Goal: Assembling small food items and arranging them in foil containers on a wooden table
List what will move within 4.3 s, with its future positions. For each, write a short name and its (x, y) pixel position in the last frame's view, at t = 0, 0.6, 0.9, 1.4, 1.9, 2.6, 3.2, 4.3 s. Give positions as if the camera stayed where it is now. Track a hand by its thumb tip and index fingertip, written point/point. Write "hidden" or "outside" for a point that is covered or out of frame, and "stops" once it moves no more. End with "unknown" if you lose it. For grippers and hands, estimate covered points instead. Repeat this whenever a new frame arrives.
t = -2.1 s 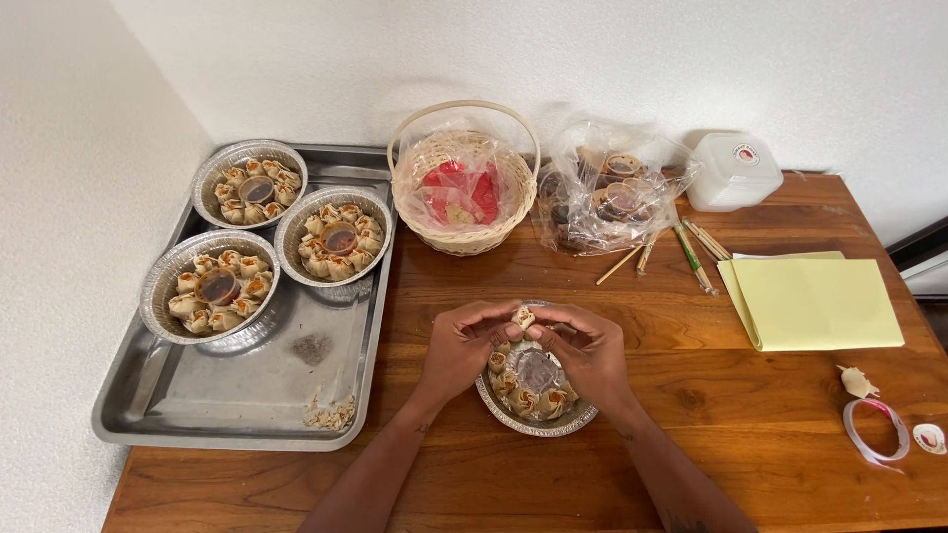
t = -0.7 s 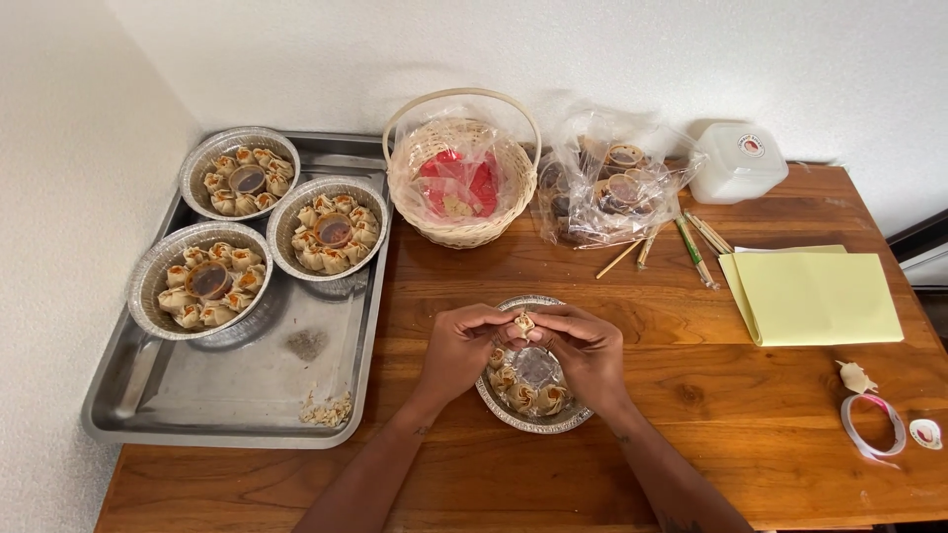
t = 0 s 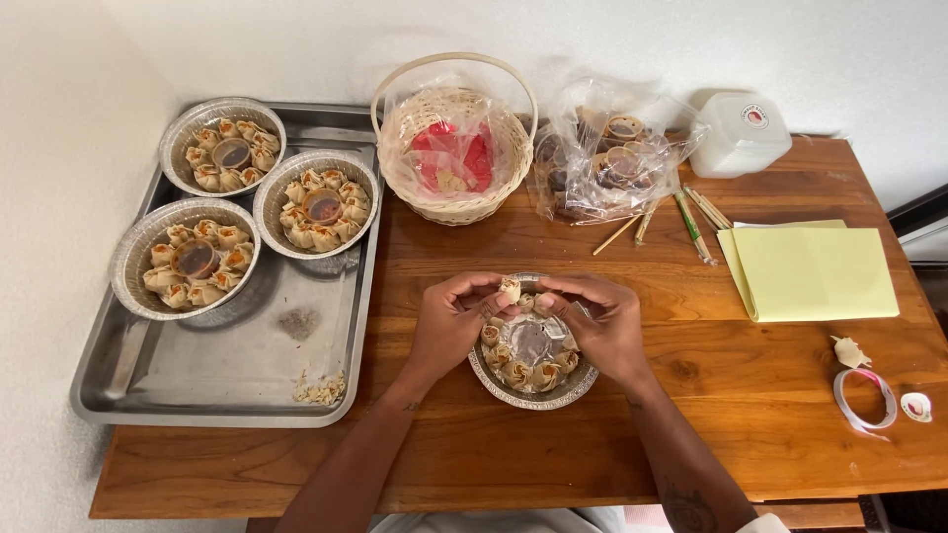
small pleated dumpling: (510, 290) (518, 301) stops
left hand: (509, 296)/(507, 277) (516, 310)/(507, 290) (512, 308)/(512, 286) (516, 312)/(513, 278) (527, 315)/(518, 285) (526, 323)/(519, 291) (515, 311)/(511, 288) (516, 316)/(516, 298)
right hand: (539, 298)/(540, 279) (523, 307)/(525, 288) (519, 314)/(523, 292) (528, 308)/(526, 289) (508, 323)/(520, 284) (517, 318)/(517, 298) stops

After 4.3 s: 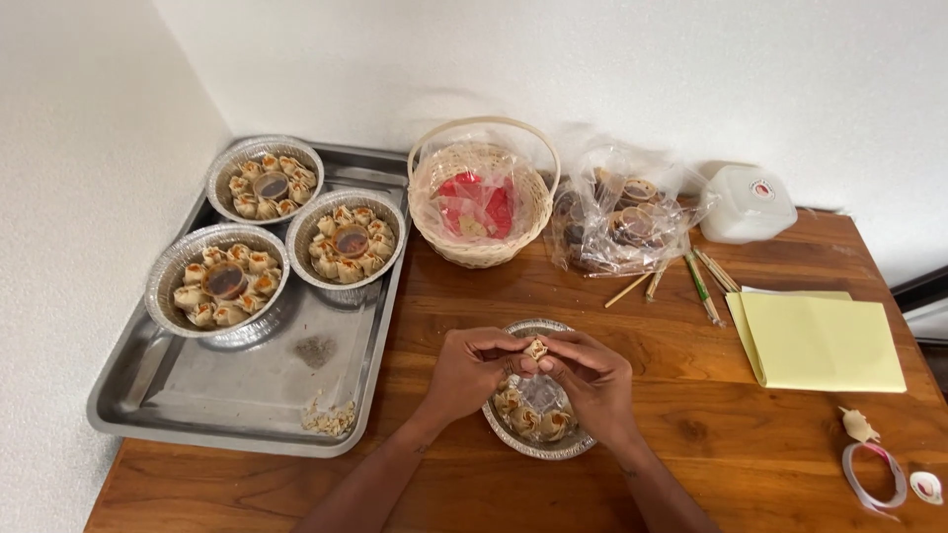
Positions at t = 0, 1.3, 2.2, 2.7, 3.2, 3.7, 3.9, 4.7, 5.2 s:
small pleated dumpling: (536, 349) (539, 352) (536, 350) (535, 351) (532, 356) (532, 352) (535, 349) (555, 336) (541, 346)
left hand: (533, 359)/(534, 342) (538, 362)/(539, 347) (541, 363)/(535, 346) (540, 364)/(540, 345) (537, 366)/(540, 352) (538, 363)/(540, 352) (539, 360)/(539, 349) (494, 324)/(493, 308) (531, 346)/(536, 325)
right hand: (540, 361)/(538, 339) (541, 369)/(544, 345) (545, 360)/(544, 341) (540, 365)/(541, 342) (546, 368)/(542, 349) (538, 369)/(542, 343) (537, 368)/(541, 339) (549, 349)/(557, 322) (536, 361)/(541, 326)

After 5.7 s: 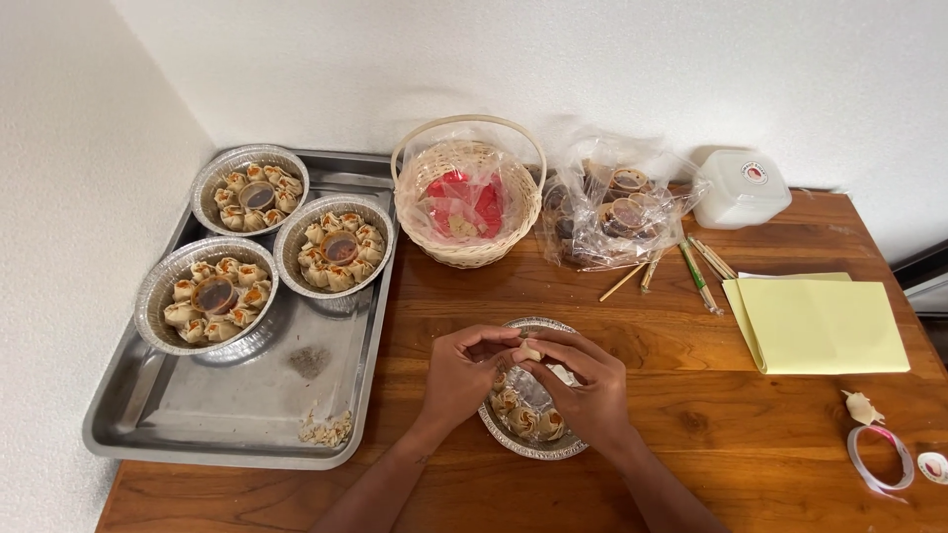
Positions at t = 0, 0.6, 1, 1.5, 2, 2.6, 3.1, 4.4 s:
left hand: (526, 353)/(522, 333) (530, 360)/(522, 313) (523, 356)/(516, 313) (522, 353)/(511, 311) (527, 358)/(516, 326) stops

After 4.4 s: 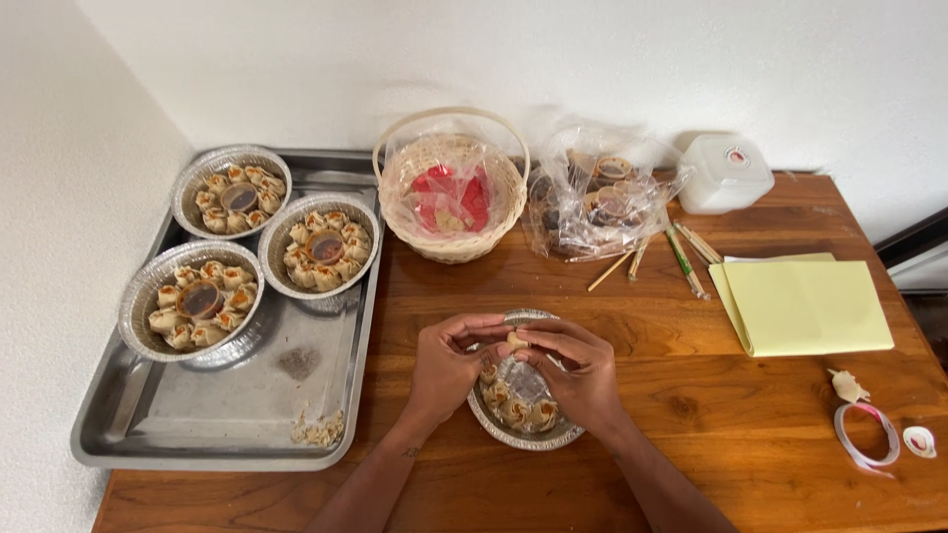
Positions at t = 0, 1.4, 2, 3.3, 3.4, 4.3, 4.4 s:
right hand: (513, 347)/(515, 334) (511, 366)/(515, 333) (513, 357)/(513, 338) (516, 345)/(523, 314) (516, 347)/(518, 323) (515, 361)/(520, 337) (514, 363)/(519, 340)

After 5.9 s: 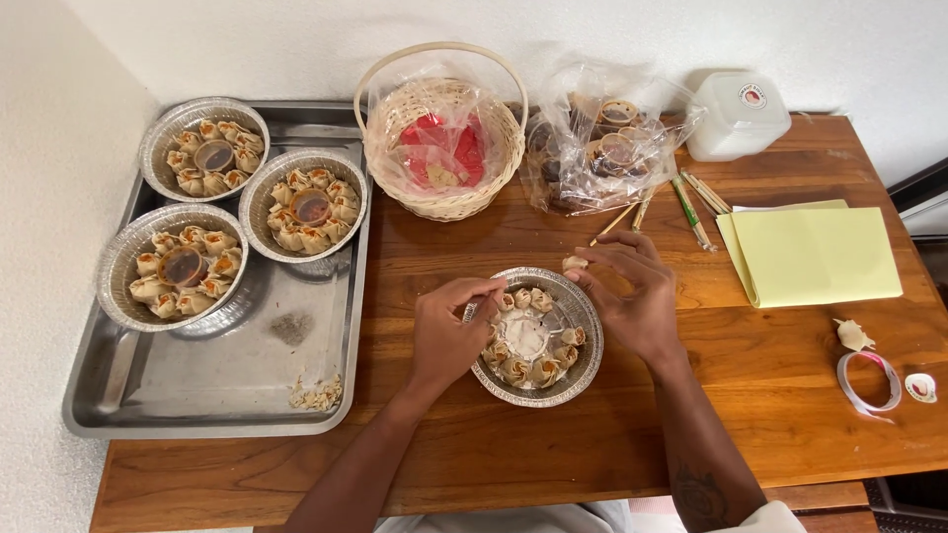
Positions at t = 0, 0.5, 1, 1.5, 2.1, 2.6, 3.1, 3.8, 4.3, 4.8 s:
small pleated dumpling: (573, 265) (555, 313) (551, 320) (557, 324) (520, 321) stops
round foil container of dumplings without sauce cup: (533, 339) (533, 339) (533, 339) (533, 339) (533, 339) (533, 339) (533, 339) (534, 338) (514, 312) (501, 323)
left hand: (501, 293)/(504, 284) (490, 291)/(500, 286) (506, 303)/(502, 291) (513, 365)/(511, 363) (529, 380)/(540, 348) (553, 378)/(548, 329) (563, 385)/(556, 330) (483, 322)/(470, 307) (456, 296)/(448, 293) (440, 288)/(438, 295)
right hand: (567, 270)/(580, 252) (573, 317)/(551, 311) (568, 327)/(551, 319) (564, 329)/(553, 318) (564, 344)/(553, 329) (565, 359)/(563, 353) (563, 366)/(560, 357) (570, 284)/(566, 273) (564, 285)/(572, 289) (552, 295)/(553, 288)

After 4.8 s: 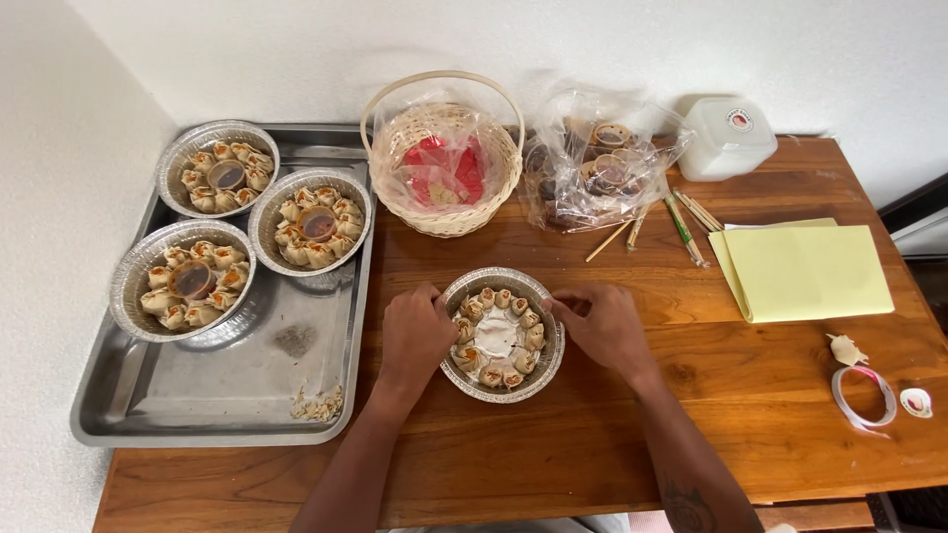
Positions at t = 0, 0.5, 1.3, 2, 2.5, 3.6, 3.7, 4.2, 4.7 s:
round foil container of dumplings without sauce cup: (499, 335) (489, 343) (483, 349) (500, 329) (496, 312) (498, 313) (500, 307) (500, 302) (501, 310)
left hand: (440, 301)/(439, 308) (441, 307)/(438, 313) (422, 323)/(427, 324) (436, 293)/(446, 303) (432, 276)/(443, 241) (440, 279)/(444, 246) (452, 290)/(442, 262) (439, 277)/(441, 236) (452, 279)/(449, 240)
right hand: (549, 308)/(550, 302) (537, 305)/(535, 303) (525, 302)/(521, 292) (553, 294)/(554, 299) (550, 277)/(528, 251) (529, 318)/(559, 282) (553, 282)/(583, 247) (565, 288)/(554, 257) (574, 272)/(547, 242)

